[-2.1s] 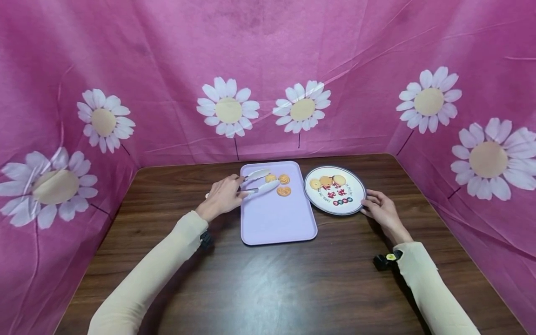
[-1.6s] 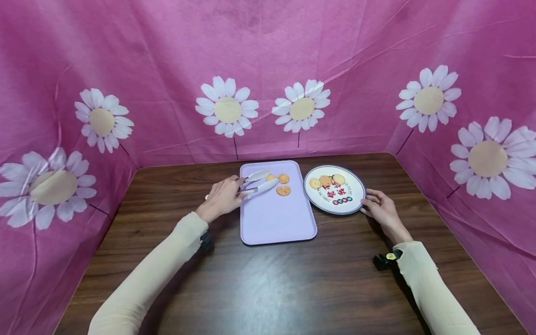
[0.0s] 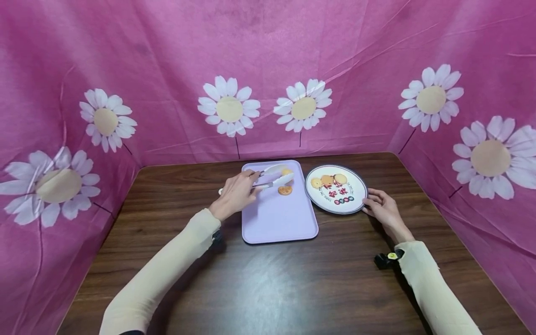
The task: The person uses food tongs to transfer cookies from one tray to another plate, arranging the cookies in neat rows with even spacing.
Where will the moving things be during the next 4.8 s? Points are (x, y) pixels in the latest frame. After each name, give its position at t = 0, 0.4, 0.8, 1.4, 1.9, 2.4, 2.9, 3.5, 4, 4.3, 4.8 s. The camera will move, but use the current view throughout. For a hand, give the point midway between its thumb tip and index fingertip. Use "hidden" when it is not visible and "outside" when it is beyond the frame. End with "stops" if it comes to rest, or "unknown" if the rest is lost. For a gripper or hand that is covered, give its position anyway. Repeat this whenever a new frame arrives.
white food tongs: (260, 181) (278, 180) (292, 181) (309, 185) (319, 189) (322, 191) (323, 190) (322, 190) (310, 184) (297, 180) (276, 179)
round pale golden cookie: (286, 171) (305, 173) (319, 175) (336, 180) (344, 185) (348, 189) stops
left hand: (266, 182) (284, 181) (298, 184) (316, 189) (322, 193) (327, 196) (329, 195) (329, 193) (317, 186) (303, 181) (283, 178)

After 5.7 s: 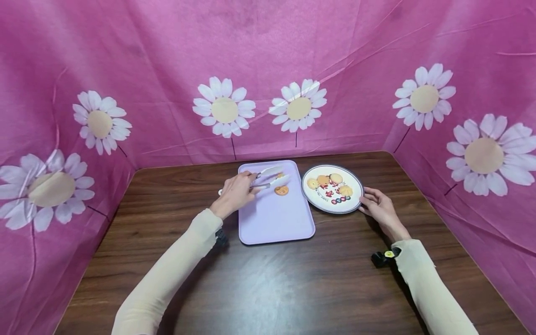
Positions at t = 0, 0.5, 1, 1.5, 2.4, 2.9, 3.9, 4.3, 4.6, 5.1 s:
white food tongs: (256, 181) (254, 185) (253, 184) (253, 185) (268, 181) (288, 185) (305, 193) stops
round golden-brown cookie: (281, 177) (280, 176) (279, 176) (279, 175) (295, 172) (317, 178) (330, 189) stops
left hand: (263, 183) (261, 187) (259, 187) (259, 185) (274, 181) (295, 186) (308, 197) stops

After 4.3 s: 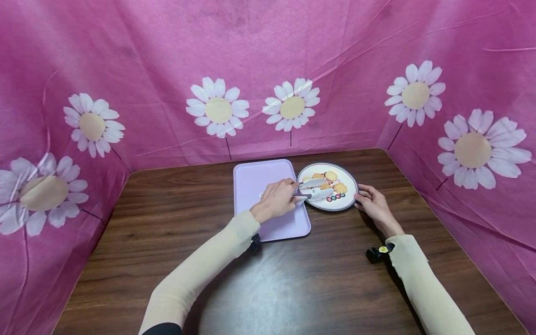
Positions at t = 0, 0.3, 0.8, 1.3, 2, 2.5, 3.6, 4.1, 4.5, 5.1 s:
white food tongs: (300, 192) (300, 191) (300, 191) (296, 188) (270, 182) (254, 186) (249, 196) stops
left hand: (302, 196) (301, 196) (301, 196) (300, 190) (277, 182) (261, 187) (254, 200) stops

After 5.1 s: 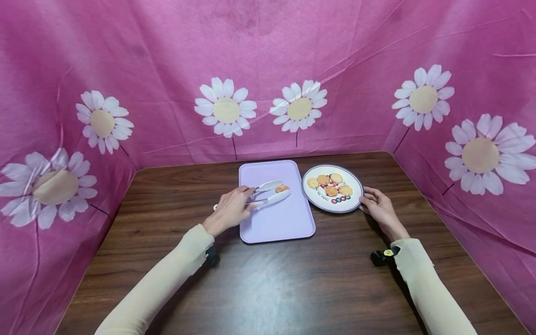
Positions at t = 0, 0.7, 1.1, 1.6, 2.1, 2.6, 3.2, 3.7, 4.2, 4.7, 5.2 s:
white food tongs: (255, 196) (256, 196) (255, 196) (259, 193) (267, 193) (264, 194) (264, 196) (263, 194) (272, 187) (285, 189) (295, 191)
round orange-brown cookie: (282, 189) (281, 188) (281, 188) (285, 184) (293, 184) (289, 188) (288, 190) (289, 187) (297, 182) (310, 185) (318, 190)
left hand: (261, 198) (262, 197) (262, 197) (265, 194) (274, 194) (271, 196) (270, 198) (269, 195) (277, 188) (291, 191) (297, 195)

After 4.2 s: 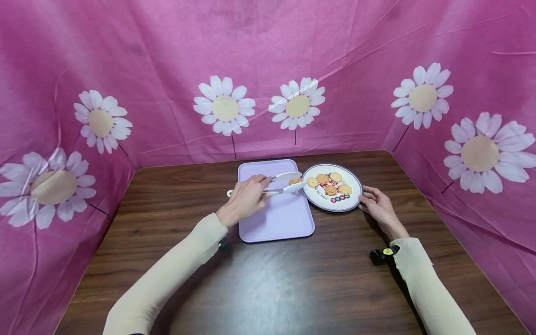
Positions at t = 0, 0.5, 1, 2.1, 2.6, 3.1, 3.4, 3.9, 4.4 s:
white food tongs: (271, 186) (284, 188) (294, 190) (296, 190) (295, 188) (277, 182) (252, 180) (212, 188) (198, 195)
round orange-brown cookie: (296, 181) (309, 184) (317, 189) stops
left hand: (276, 188) (290, 190) (297, 194) (297, 196) (296, 194) (283, 181) (261, 178) (221, 186) (205, 195)

